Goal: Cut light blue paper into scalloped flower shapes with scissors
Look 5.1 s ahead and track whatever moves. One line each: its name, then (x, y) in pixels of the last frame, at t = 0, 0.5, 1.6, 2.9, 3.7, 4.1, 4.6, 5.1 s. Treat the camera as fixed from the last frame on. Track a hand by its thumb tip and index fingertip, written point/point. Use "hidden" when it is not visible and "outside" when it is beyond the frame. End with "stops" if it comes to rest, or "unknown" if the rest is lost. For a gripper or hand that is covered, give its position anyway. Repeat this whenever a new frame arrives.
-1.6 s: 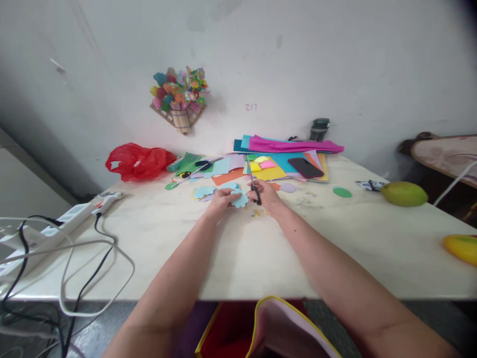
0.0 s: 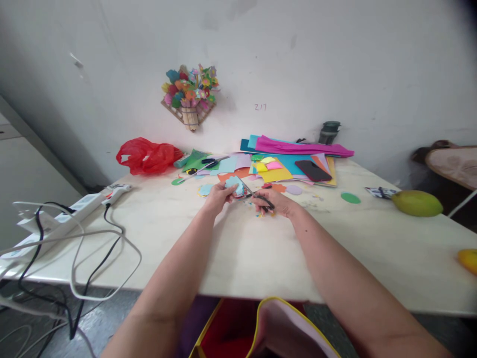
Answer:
light blue scalloped paper flower: (234, 186) (235, 184) (235, 187) (236, 187) (236, 188) (237, 191) (240, 194) (241, 195)

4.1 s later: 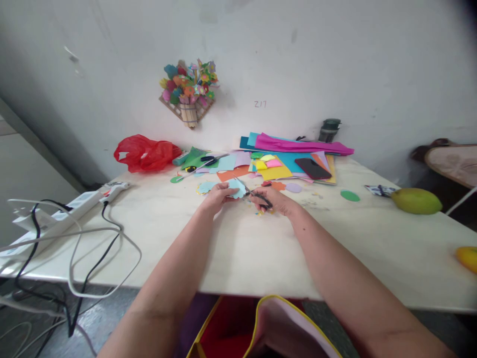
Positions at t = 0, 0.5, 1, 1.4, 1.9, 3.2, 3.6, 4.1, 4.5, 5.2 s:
light blue scalloped paper flower: (236, 189) (239, 192) (240, 193) (241, 193) (241, 192) (244, 200) (242, 196) (237, 186) (233, 182) (232, 183)
left hand: (240, 190)/(239, 189) (241, 189)/(234, 193) (241, 191)/(235, 195) (242, 190)/(237, 195) (241, 190)/(236, 194) (246, 200)/(241, 199) (246, 195)/(241, 196) (243, 191)/(242, 188) (240, 185)/(238, 184) (238, 186)/(236, 184)
right hand: (248, 200)/(251, 201) (248, 200)/(251, 202) (247, 200)/(251, 202) (246, 202)/(251, 202) (246, 202)/(249, 201) (251, 193)/(253, 185) (251, 195)/(252, 186) (247, 196)/(251, 189) (246, 193)/(250, 196) (245, 197)/(250, 201)

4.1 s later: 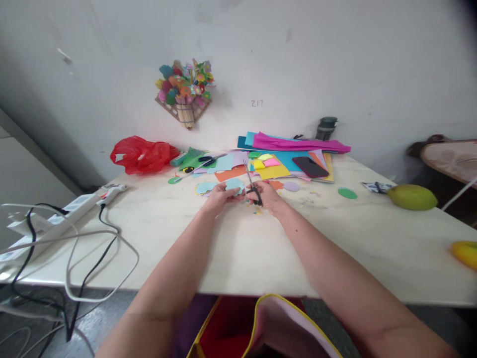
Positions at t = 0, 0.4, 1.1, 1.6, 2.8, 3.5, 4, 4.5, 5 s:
right hand: (244, 195)/(248, 189) (244, 193)/(248, 196) (243, 196)/(248, 200) stops

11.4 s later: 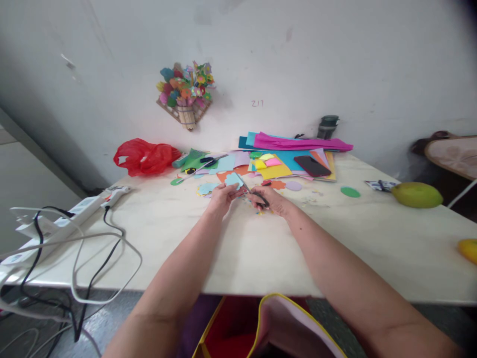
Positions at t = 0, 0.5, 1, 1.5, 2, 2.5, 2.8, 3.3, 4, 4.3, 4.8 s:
black-handled scissors: (252, 192) (251, 193) (251, 193) (251, 192) (252, 192) (252, 192) (253, 191) (253, 191) (255, 188) (259, 182) (259, 181)
light blue scalloped paper flower: (234, 181) (233, 181) (233, 182) (233, 181) (234, 182) (234, 182) (237, 184) (240, 187) (242, 186) stops
left hand: (239, 185)/(236, 183) (238, 184)/(236, 182) (236, 184)/(236, 182) (236, 184)/(236, 182) (239, 185)/(239, 184) (238, 183)/(237, 184) (240, 186)/(239, 185) (242, 188)/(240, 188) (242, 188)/(238, 189) (241, 188)/(241, 190) (230, 175)/(237, 188)
right hand: (244, 199)/(250, 199) (244, 199)/(250, 200) (244, 199)/(249, 200) (244, 199)/(250, 201) (244, 199)/(250, 199) (245, 200)/(249, 198) (246, 198)/(250, 197) (245, 198)/(249, 197) (246, 194)/(251, 191) (250, 189)/(254, 183) (249, 189)/(255, 182)

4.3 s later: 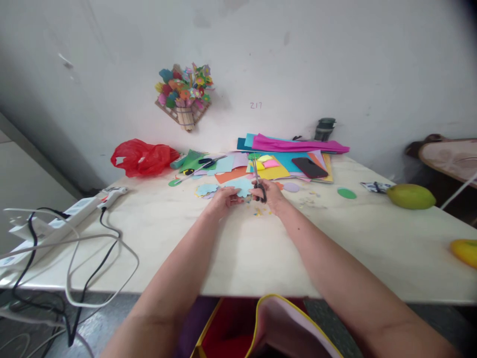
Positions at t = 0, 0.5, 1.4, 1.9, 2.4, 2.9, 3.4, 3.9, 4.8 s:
black-handled scissors: (257, 183) (257, 183) (255, 187) (263, 181) (257, 184) (253, 190) (253, 194) stops
light blue scalloped paper flower: (243, 188) (243, 190) (241, 191) (240, 190) (240, 188) (232, 182) (235, 186) stops
left hand: (240, 190)/(239, 192) (228, 176)/(236, 189) (245, 192)/(241, 192) (243, 191)/(242, 190) (243, 191)/(242, 189) (238, 183)/(235, 185) (240, 189)/(240, 188) stops
right hand: (248, 191)/(253, 184) (247, 190)/(253, 184) (246, 195)/(250, 187) (251, 187)/(257, 181) (248, 190)/(252, 183) (245, 191)/(250, 196) (246, 200)/(251, 202) stops

